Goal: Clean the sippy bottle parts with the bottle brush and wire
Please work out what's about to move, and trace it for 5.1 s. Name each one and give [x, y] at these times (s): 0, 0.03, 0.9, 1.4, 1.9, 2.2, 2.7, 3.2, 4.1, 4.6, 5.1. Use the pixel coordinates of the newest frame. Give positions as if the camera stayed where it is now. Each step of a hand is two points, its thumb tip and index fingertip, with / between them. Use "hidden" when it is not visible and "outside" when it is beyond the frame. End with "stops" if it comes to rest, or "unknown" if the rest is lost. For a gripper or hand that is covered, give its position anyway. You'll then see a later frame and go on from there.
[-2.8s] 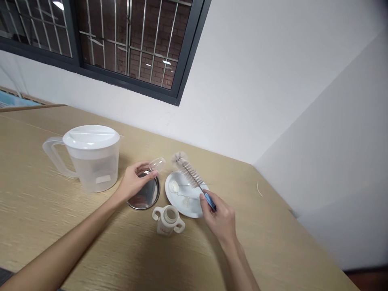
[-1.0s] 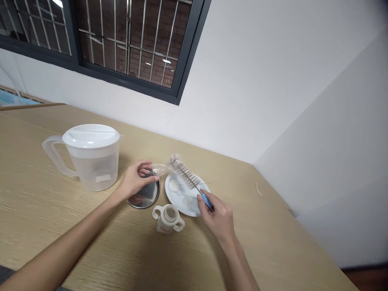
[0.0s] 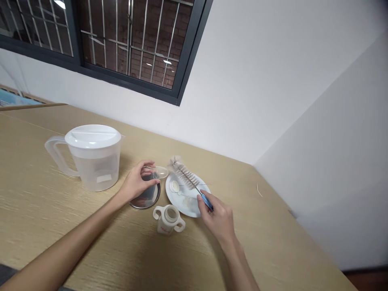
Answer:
clear plastic bottle cap: [160, 173] [160, 173] [160, 171] [159, 170] [159, 170] [160, 169] [158, 165] [159, 164] [161, 171] stops
left hand: [160, 180]/[154, 164] [160, 180]/[154, 164] [158, 178]/[154, 165] [158, 176]/[154, 164] [159, 175]/[154, 164] [159, 175]/[154, 164] [151, 162]/[157, 169] [153, 165]/[157, 170] [160, 177]/[155, 163] stops

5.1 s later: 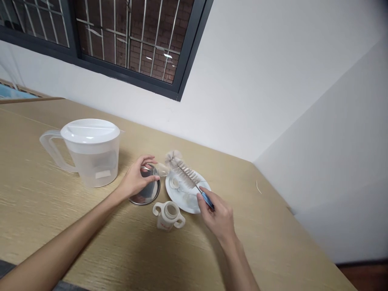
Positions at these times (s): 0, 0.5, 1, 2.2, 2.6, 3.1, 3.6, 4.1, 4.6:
left hand: [159, 177]/[154, 158] [159, 177]/[154, 159] [159, 176]/[156, 160] [160, 177]/[156, 161] [161, 176]/[157, 163] [160, 173]/[155, 163] [153, 160]/[158, 166] [155, 163]/[158, 166] [158, 170]/[159, 164]

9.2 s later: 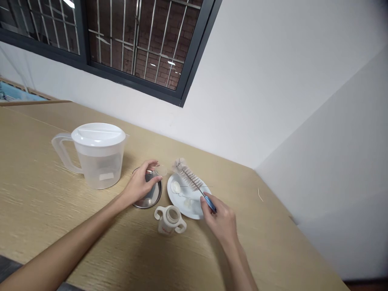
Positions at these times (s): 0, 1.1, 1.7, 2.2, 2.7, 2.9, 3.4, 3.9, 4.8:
bottle brush with blue handle: [195, 184] [192, 184] [187, 187] [192, 183] [196, 183] [199, 181] [202, 179] [211, 177] [226, 175]
clear plastic bottle cap: [159, 172] [161, 170] [162, 166] [163, 168] [158, 163] [151, 169] [148, 175] [152, 175] [151, 171]
left hand: [161, 177]/[157, 163] [161, 174]/[156, 166] [161, 173]/[157, 161] [162, 174]/[158, 163] [157, 169]/[153, 160] [152, 172]/[150, 164] [145, 177]/[145, 169] [154, 169]/[152, 175] [179, 195]/[187, 185]
right hand: [203, 200]/[203, 194] [202, 201]/[201, 194] [198, 202]/[197, 195] [201, 200]/[201, 193] [203, 200]/[204, 193] [206, 199]/[207, 192] [209, 198]/[209, 192] [217, 195]/[216, 192] [231, 194]/[226, 193]

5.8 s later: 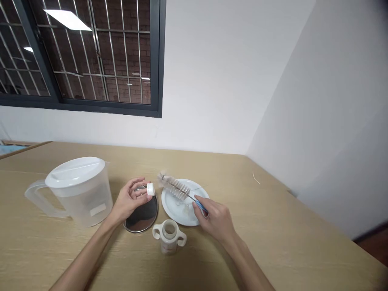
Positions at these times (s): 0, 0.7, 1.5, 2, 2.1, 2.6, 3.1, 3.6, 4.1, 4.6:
left hand: [150, 195]/[144, 179] [152, 199]/[146, 182] [150, 197]/[144, 183] [150, 198]/[144, 183] [150, 198]/[145, 184] [144, 190]/[143, 183] [143, 188]/[146, 185] [148, 191]/[151, 187] [148, 192]/[150, 187] [146, 191]/[146, 184]

